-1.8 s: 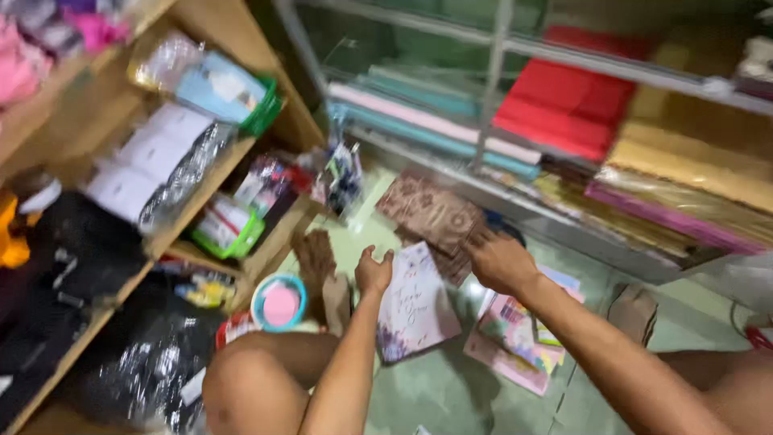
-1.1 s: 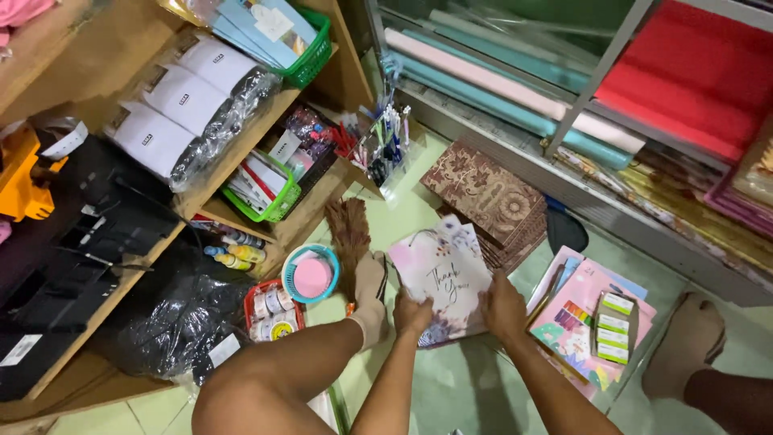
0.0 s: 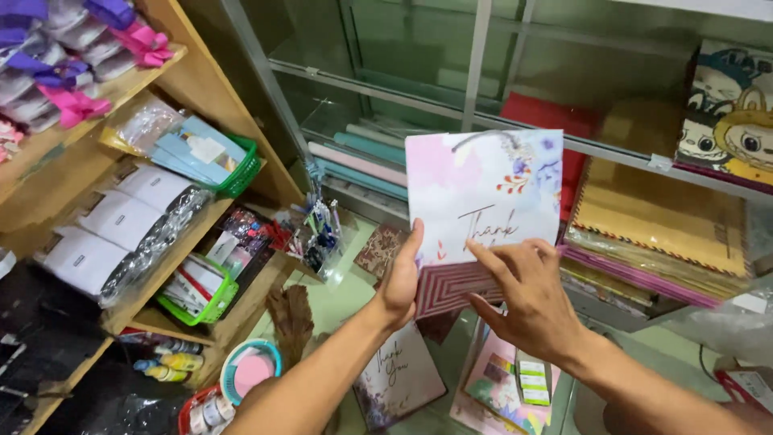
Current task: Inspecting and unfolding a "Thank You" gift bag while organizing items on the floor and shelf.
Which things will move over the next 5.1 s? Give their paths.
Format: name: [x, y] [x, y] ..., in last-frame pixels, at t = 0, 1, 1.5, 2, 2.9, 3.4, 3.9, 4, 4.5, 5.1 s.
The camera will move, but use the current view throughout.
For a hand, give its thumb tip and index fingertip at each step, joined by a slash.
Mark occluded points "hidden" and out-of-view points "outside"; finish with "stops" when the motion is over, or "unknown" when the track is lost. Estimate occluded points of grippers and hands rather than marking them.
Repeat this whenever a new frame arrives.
floral Thank You gift bag: [483, 220] [462, 244] [466, 243] [462, 239] [482, 240] [500, 217] [473, 239] [477, 234] [478, 230] [500, 207]
left hand: [418, 220]/[462, 222] [401, 229]/[442, 238] [441, 255]/[468, 262] [462, 270]/[470, 249] [469, 292]/[486, 267] [407, 233]/[423, 217] [467, 275]/[471, 243] [466, 273]/[458, 233] [442, 258]/[459, 243] [454, 255]/[436, 229]
right hand: [471, 301]/[473, 243] [497, 258]/[502, 222] [464, 291]/[465, 248] [475, 283]/[462, 249] [489, 266]/[488, 233] [545, 220]/[542, 191] [482, 266]/[468, 245] [481, 263]/[466, 241] [489, 258]/[476, 242] [503, 244]/[484, 265]

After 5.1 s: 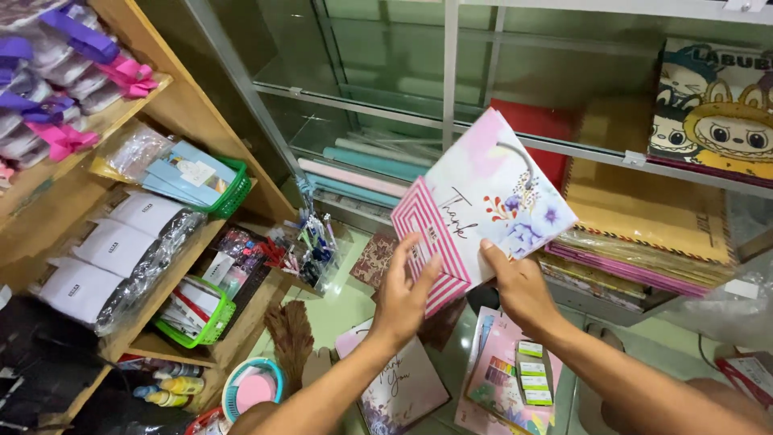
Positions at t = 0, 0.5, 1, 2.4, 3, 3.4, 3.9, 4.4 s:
floral Thank You gift bag: [477, 211] [465, 210] [450, 201] [457, 240] [455, 239] [458, 239] [445, 230] [441, 212]
left hand: [437, 261]/[420, 236] [408, 252]/[425, 250] [392, 240]/[398, 224] [456, 292]/[452, 248] [444, 280]/[437, 238] [441, 281]/[435, 252] [410, 251]/[410, 261] [397, 244]/[396, 219]
right hand: [487, 247]/[471, 269] [487, 246]/[472, 252] [515, 220]/[501, 218] [484, 250]/[470, 231] [467, 273]/[462, 238] [471, 274]/[463, 235] [494, 248]/[485, 220] [523, 230]/[546, 187]

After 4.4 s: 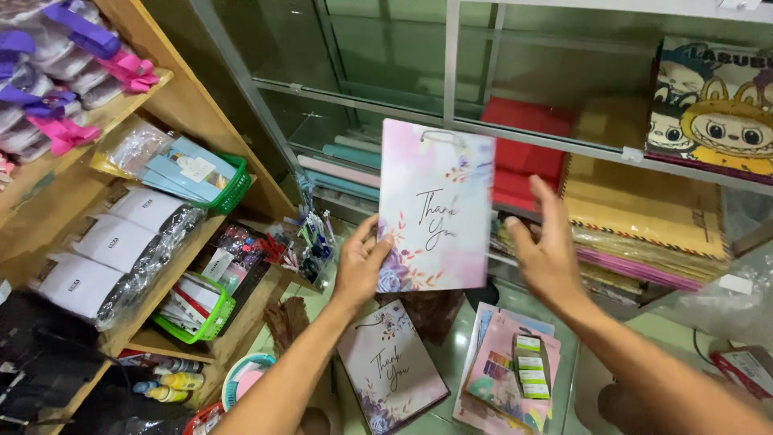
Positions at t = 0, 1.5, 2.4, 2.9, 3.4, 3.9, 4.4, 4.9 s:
floral Thank You gift bag: [435, 208] [464, 236] [480, 242] [475, 218] [441, 214] [432, 220] [429, 228] [438, 229]
left hand: [392, 240]/[390, 215] [443, 285]/[452, 251] [454, 303]/[467, 265] [412, 253]/[404, 261] [407, 246]/[412, 244] [372, 235]/[388, 220] [359, 218]/[392, 209] [365, 222]/[371, 207]
right hand: [515, 224]/[537, 182] [455, 270]/[469, 223] [490, 230]/[496, 214] [530, 216]/[526, 196] [491, 241]/[483, 229] [521, 212]/[516, 196] [505, 227]/[498, 209] [498, 234]/[498, 209]

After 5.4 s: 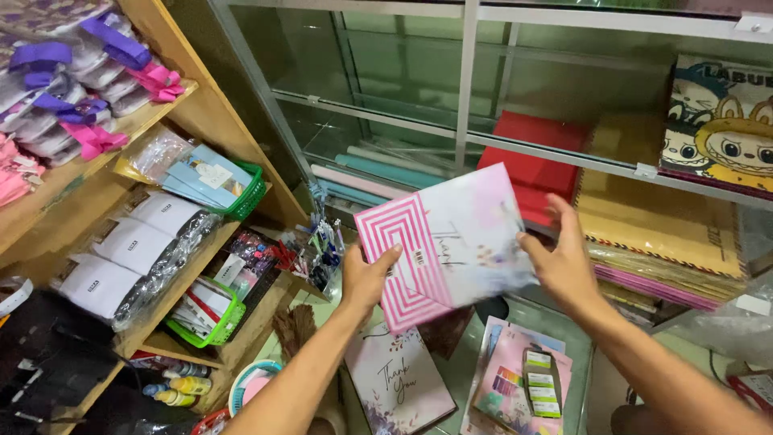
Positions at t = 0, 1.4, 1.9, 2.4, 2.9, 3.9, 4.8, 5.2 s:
floral Thank You gift bag: [442, 247] [463, 250] [467, 243] [462, 221] [464, 244] [478, 251] [472, 236] [441, 250]
left hand: [398, 249]/[390, 244] [441, 270]/[449, 256] [444, 283]/[453, 253] [415, 263]/[418, 247] [460, 293]/[453, 244] [477, 326]/[470, 269] [472, 310]/[430, 230] [427, 279]/[433, 271]
right hand: [520, 234]/[534, 203] [471, 287]/[468, 243] [484, 268]/[475, 251] [488, 254]/[541, 214] [470, 273]/[456, 257] [483, 265]/[476, 253] [510, 249]/[498, 232] [454, 291]/[449, 250]

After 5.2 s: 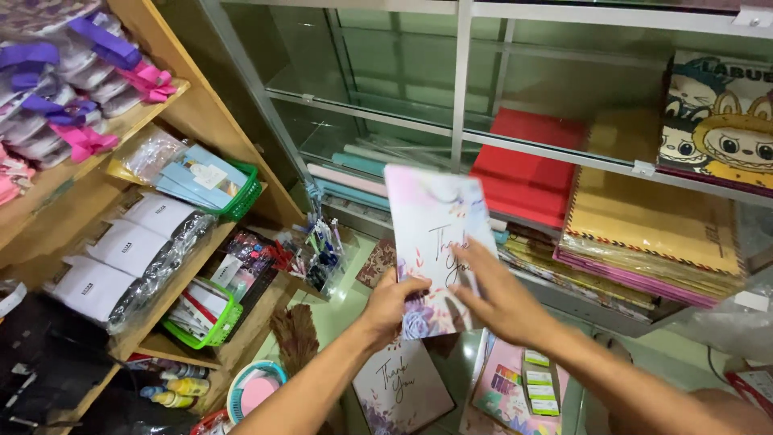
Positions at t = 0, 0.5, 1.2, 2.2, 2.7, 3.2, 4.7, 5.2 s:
floral Thank You gift bag: [441, 251] [473, 277] [476, 292] [457, 288] [456, 282] [458, 269] [454, 289] [471, 265]
left hand: [428, 281]/[433, 273] [420, 321]/[452, 293] [445, 281]/[467, 284] [441, 282]/[433, 250] [422, 275]/[418, 249] [406, 255]/[400, 255] [420, 281]/[438, 260] [404, 261]/[395, 232]
right hand: [454, 292]/[449, 252] [517, 247]/[521, 213] [469, 270]/[493, 220] [472, 284]/[457, 253] [482, 284]/[479, 236] [511, 258]/[508, 248] [485, 260]/[486, 232] [515, 230]/[516, 225]

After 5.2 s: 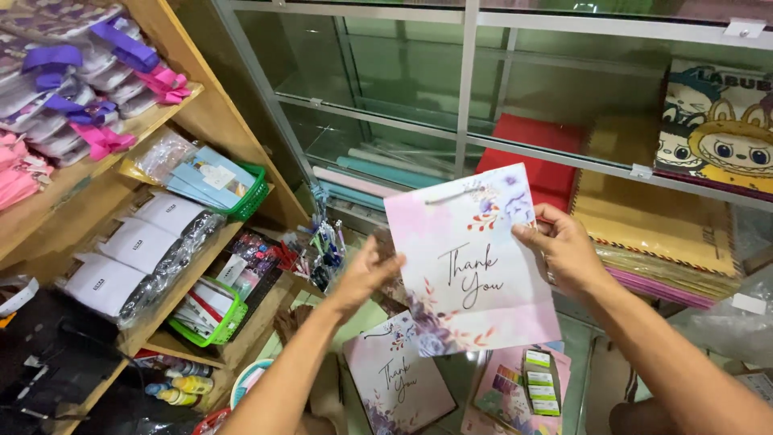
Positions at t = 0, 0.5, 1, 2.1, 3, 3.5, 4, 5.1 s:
floral Thank You gift bag: [471, 262] [445, 221] [554, 201] [695, 146] [710, 125] stops
floral Thank You gift bag: [397, 378] [397, 378] [397, 378] [397, 378] [397, 378] [397, 378] [394, 372] [469, 247]
left hand: [406, 258]/[397, 231] [402, 247]/[407, 237] [494, 277]/[481, 228] [660, 182]/[671, 156] [537, 239]/[522, 234] [367, 372]/[346, 369] [378, 387]/[364, 375] [419, 243]/[450, 253]
right hand: [514, 230]/[515, 224] [503, 254]/[504, 237] [636, 250]/[643, 228] [692, 222]/[735, 177] [599, 241]/[612, 200] [450, 347]/[449, 322] [425, 379]/[436, 358] [473, 292]/[457, 249]

